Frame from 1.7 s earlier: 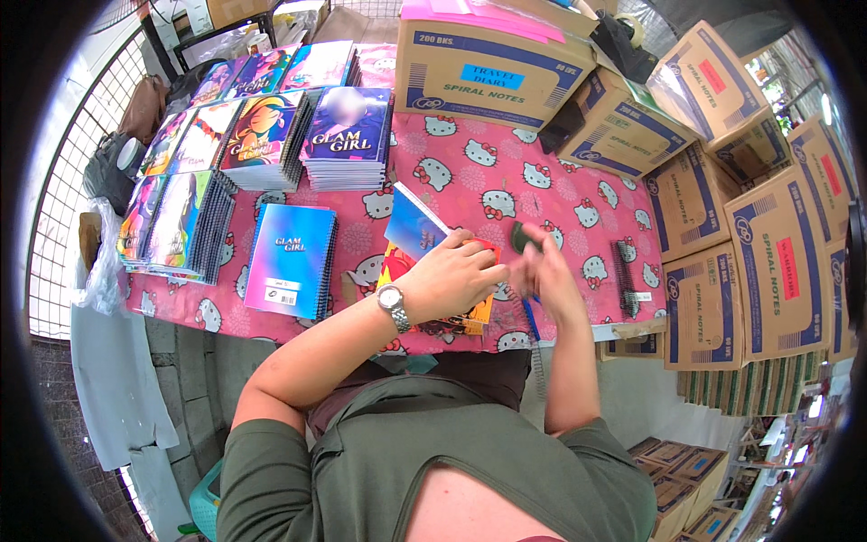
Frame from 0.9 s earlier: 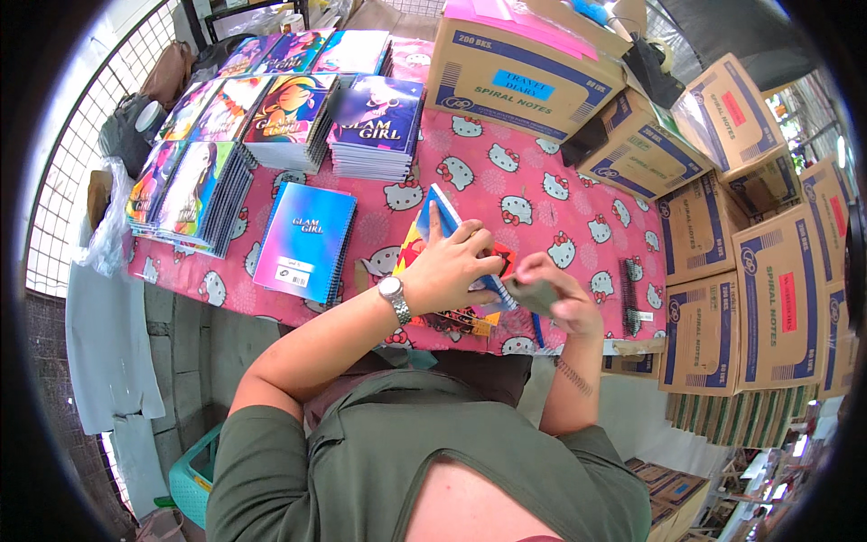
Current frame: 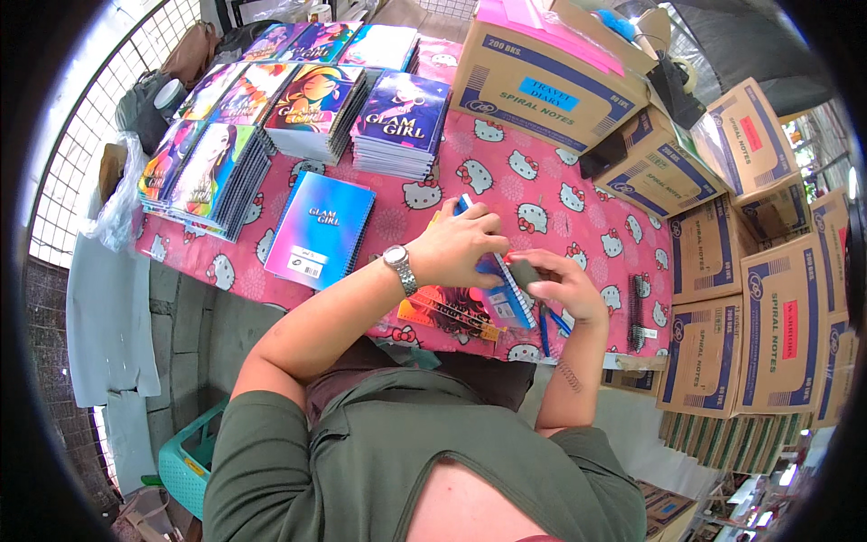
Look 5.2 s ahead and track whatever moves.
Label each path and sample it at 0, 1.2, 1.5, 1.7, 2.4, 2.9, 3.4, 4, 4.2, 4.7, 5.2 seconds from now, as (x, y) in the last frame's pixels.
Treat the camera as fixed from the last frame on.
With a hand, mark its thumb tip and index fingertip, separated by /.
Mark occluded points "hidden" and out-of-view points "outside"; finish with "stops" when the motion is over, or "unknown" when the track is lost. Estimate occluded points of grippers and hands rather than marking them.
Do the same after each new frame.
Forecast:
Glam Girl notebook, orange front and blue back: (496, 274) (497, 280) (495, 281) (497, 276) (498, 245) (501, 241) (427, 215) (320, 235) stops
Glam Girl notebook, orange front and blue back: (452, 298) (452, 298) (452, 298) (452, 298) (452, 298) (452, 298) (452, 298) (452, 298) (475, 274) (478, 269) (479, 248)
dark green rubber pad: (526, 275) (504, 239) (522, 240) (515, 231) (541, 256) stops
blue-handled pliers: (550, 324) (550, 324) (550, 324) (550, 324) (499, 297) (457, 262) (527, 288) (545, 321) stops
black spiral wire coil: (543, 335) (526, 289) (522, 287) (519, 273) (505, 221) (504, 222) (403, 180) (355, 248) stops
left hand: (490, 284)/(494, 257) (474, 252)/(481, 233) (474, 251)/(481, 229) (475, 244)/(476, 224) (462, 228)/(457, 223) (449, 236)/(455, 224) (360, 226)/(361, 216) (300, 248)/(294, 232) (443, 301)/(454, 290) (474, 301)/(486, 287) (509, 286)/(512, 280)
right hand: (539, 294)/(520, 261) (526, 254)/(499, 231) (524, 252)/(502, 229) (511, 245)/(510, 227) (489, 316)/(512, 282) (458, 283)/(478, 246) (513, 301)/(525, 276) (627, 315)/(637, 314) (627, 307)/(633, 303) (561, 317)/(568, 291) (534, 299)/(536, 281)

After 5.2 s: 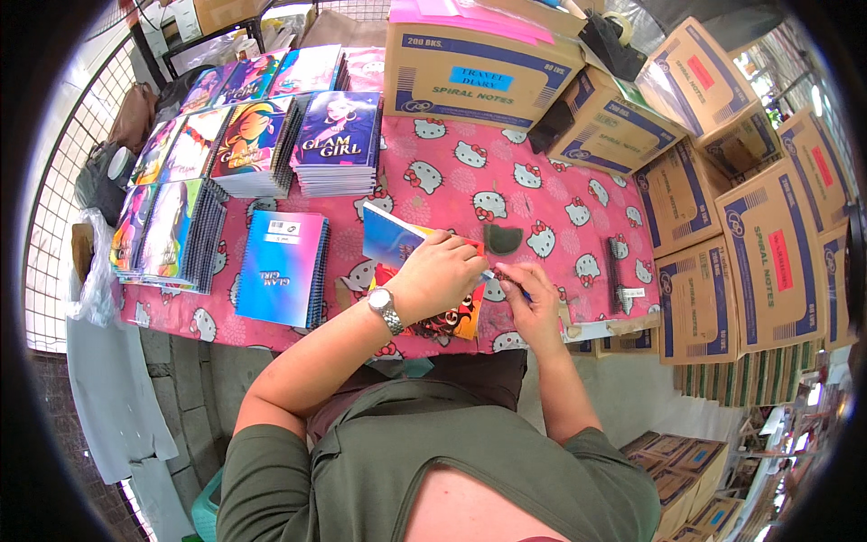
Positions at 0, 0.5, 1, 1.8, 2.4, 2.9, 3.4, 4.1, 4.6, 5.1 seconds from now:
Glam Girl notebook, orange front and blue back: (417, 252) (416, 253) (412, 254) (421, 262) (406, 275) (414, 289) (411, 290) (401, 297) (407, 290) (414, 287)
dark green rubber pad: (503, 238) (503, 238) (503, 238) (499, 283) (480, 273) (495, 280) (471, 265) (461, 249) (446, 235) (465, 229)
black spiral wire coil: (526, 291) (539, 294) (525, 301) (531, 340) (539, 339) (526, 329) (506, 318) (483, 294) (475, 278) (481, 257)
left hand: (474, 277)/(475, 270) (476, 282)/(476, 270) (473, 285)/(484, 273) (464, 300)/(458, 274) (440, 282)/(434, 253) (451, 288)/(447, 261) (451, 288)/(450, 252) (414, 252)/(424, 232) (418, 247)/(421, 228) (429, 247)/(426, 230)
right hand: (503, 285)/(499, 267) (500, 287)/(497, 276) (500, 295)/(506, 278) (512, 304)/(490, 278) (496, 295)/(472, 265) (491, 288)/(472, 262) (497, 284)/(472, 256) (474, 254)/(442, 234) (476, 244)/(440, 230) (503, 218)/(455, 212)

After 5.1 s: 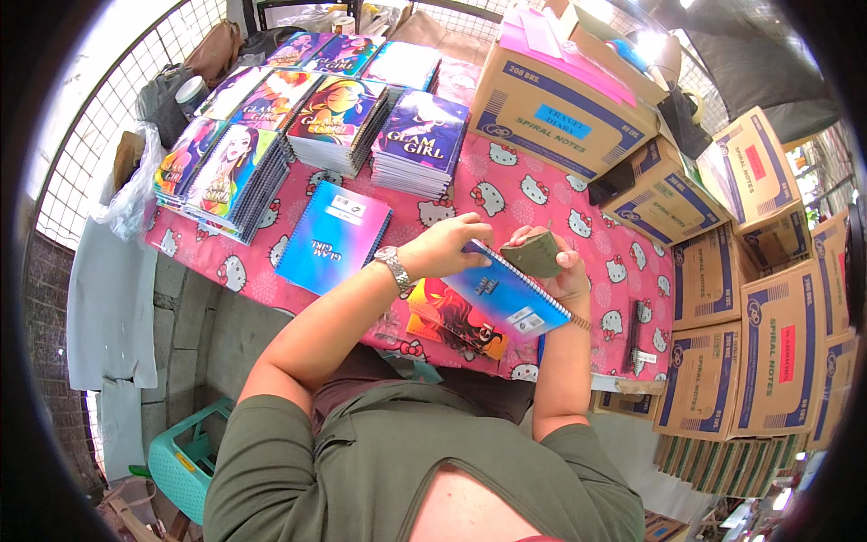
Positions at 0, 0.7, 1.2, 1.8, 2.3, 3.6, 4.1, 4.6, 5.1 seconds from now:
Glam Girl notebook, orange front and blue back: (505, 290) (503, 294) (501, 276) (506, 277) (508, 284) (338, 245) stops
Glam Girl notebook, orange front and blue back: (458, 306) (458, 306) (458, 306) (458, 306) (458, 306) (458, 306) (478, 296) (500, 270) (503, 266)
dark green rubber pad: (534, 255) (534, 239) (556, 289) stops
blue-handled pliers: (540, 348) (540, 348) (538, 338) (480, 303) (466, 305) (556, 347) stops
black spiral wire coil: (532, 285) (523, 286) (513, 254) (519, 257) (512, 267) (374, 260) stops
black spiral wire coil: hidden hidden hidden hidden hidden hidden (635, 318) (575, 321) (572, 329)
left hand: (483, 263)/(485, 247) (482, 264)/(476, 241) (471, 253)/(465, 247) (465, 270)/(463, 255) (466, 269)/(464, 256) (356, 232)/(360, 209) (464, 334)/(478, 325) (514, 302)/(520, 282) (518, 297)/(521, 280)
right hand: (562, 254)/(518, 238) (520, 251)/(532, 240) (528, 351)/(553, 332) (466, 328)/(492, 288) (457, 323)/(481, 287) (621, 327)/(631, 323) (629, 333)/(634, 322) (545, 308)/(545, 294) (549, 313)/(553, 302)

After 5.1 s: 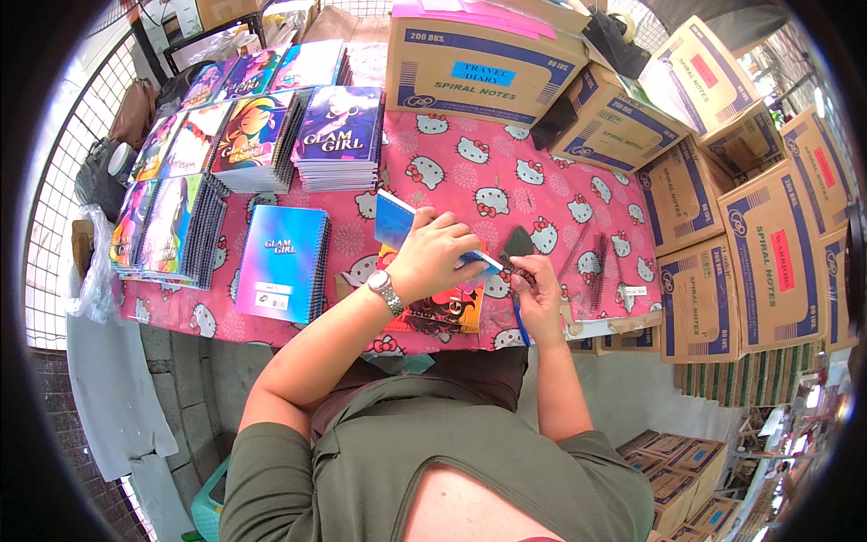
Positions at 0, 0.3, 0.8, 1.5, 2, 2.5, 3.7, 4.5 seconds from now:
dark green rubber pad: (518, 247) (518, 247) (518, 247) (518, 247) (518, 247) (518, 247) (518, 247) (502, 290)
black spiral wire coil: (542, 286) (544, 282) (542, 288) (541, 295) (542, 300) (542, 293) (532, 318) (550, 343)
left hand: (476, 268)/(473, 250) (477, 267)/(475, 248) (481, 269)/(476, 249) (479, 274)/(476, 254) (480, 271)/(475, 253) (489, 277)/(500, 263) (478, 286)/(483, 272) (468, 297)/(472, 279)
right hand: (515, 275)/(515, 263) (517, 273)/(517, 261) (510, 275)/(513, 266) (505, 282)/(504, 267) (509, 289)/(505, 275) (515, 277)/(517, 264) (503, 279)/(503, 271) (521, 312)/(490, 283)

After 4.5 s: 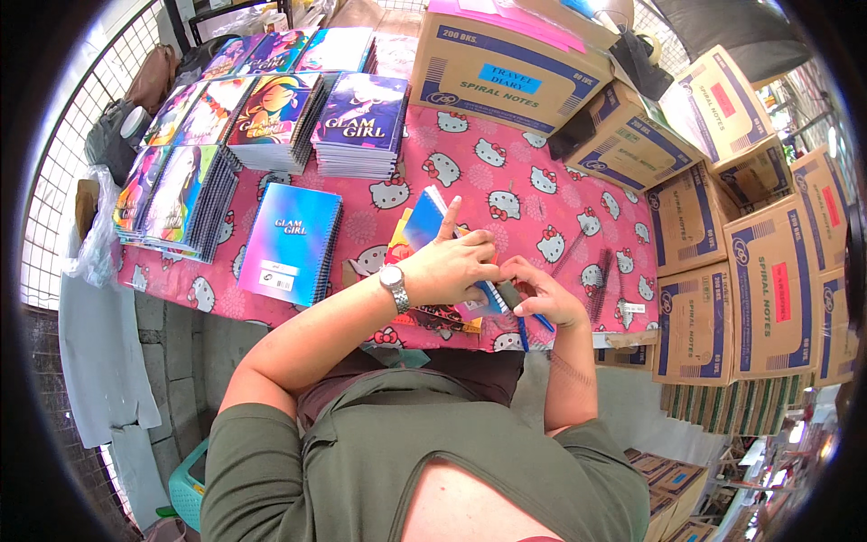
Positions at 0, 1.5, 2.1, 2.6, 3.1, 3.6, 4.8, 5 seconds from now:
Glam Girl notebook, orange front and blue back: (458, 255) (451, 268) (455, 275) (454, 264) (460, 275) (454, 270) (458, 235) (459, 240)
dark green rubber pad: (509, 293) (517, 291) (500, 272) (468, 240) (488, 240) (456, 230) (505, 228) (505, 228)
blue-handled pliers: (530, 322) (530, 322) (530, 322) (530, 322) (530, 322) hidden (413, 270) (418, 295)
black spiral wire coil: (553, 350) (530, 348) (513, 329) (501, 293) (493, 287) (477, 273) (457, 219) (459, 223)
left hand: (475, 297)/(480, 279) (455, 283)/(451, 256) (439, 263)/(443, 242) (425, 244)/(429, 224) (433, 250)/(438, 228) (433, 245)/(435, 221) (407, 243)/(407, 233) (405, 247)/(407, 233)
right hand: (527, 316)/(499, 284) (539, 314)/(506, 282) (501, 291)/(471, 256) (501, 262)/(465, 234) (482, 249)/(453, 229) (475, 245)/(450, 226) (419, 284)/(432, 250) (423, 286)/(420, 265)

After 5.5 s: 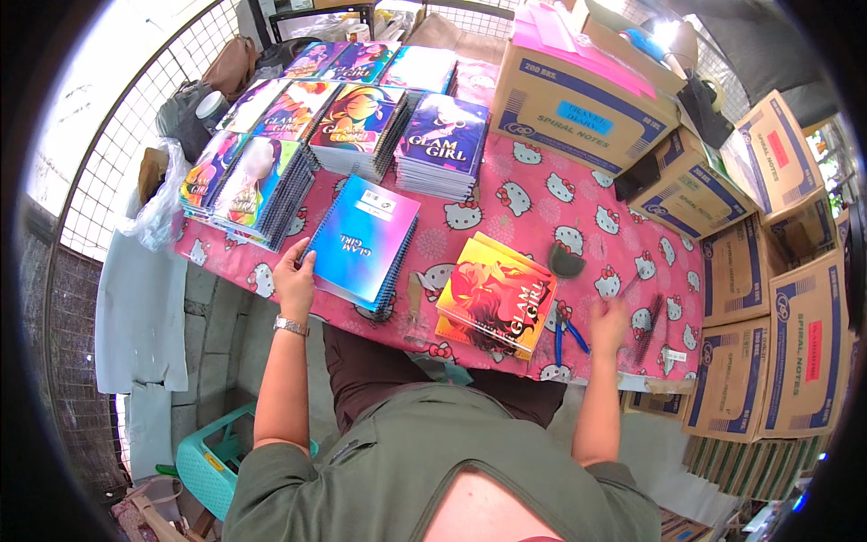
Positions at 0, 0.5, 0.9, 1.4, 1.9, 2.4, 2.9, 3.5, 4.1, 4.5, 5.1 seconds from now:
Glam Girl notebook, orange front and blue back: (496, 291) (496, 291) (496, 291) (536, 281) (554, 264) (550, 262) (542, 265) (543, 276) (526, 286) (525, 293) (520, 310)
dark green rubber pad: (565, 260) (565, 260) (565, 260) (565, 260) (565, 260) (565, 260) (565, 260) (571, 318) (555, 308) (548, 300) (542, 290)
black spiral wire coil: hidden hidden (644, 308) (575, 327) (586, 318) (588, 330) (571, 351) (575, 372) (567, 372) (569, 370) (562, 355)
left hand: (312, 253)/(306, 237) (382, 242)/(377, 218) (445, 290)/(452, 265) (516, 306)/(529, 293) (535, 297)/(544, 288) (542, 303)/(555, 291) (537, 317)/(544, 307) (523, 328)/(529, 302) (506, 304)/(512, 280) (514, 313)/(517, 288) (501, 291)/(513, 272)
right hand: (595, 302)/(608, 300) (648, 292)/(658, 285) (642, 303)/(649, 286) (587, 324)/(594, 294) (567, 305)/(565, 288) (559, 319)/(563, 300) (570, 288)/(570, 272) (569, 338)/(549, 311) (551, 326)/(541, 297) (544, 318)/(540, 291) (558, 310)/(538, 284)

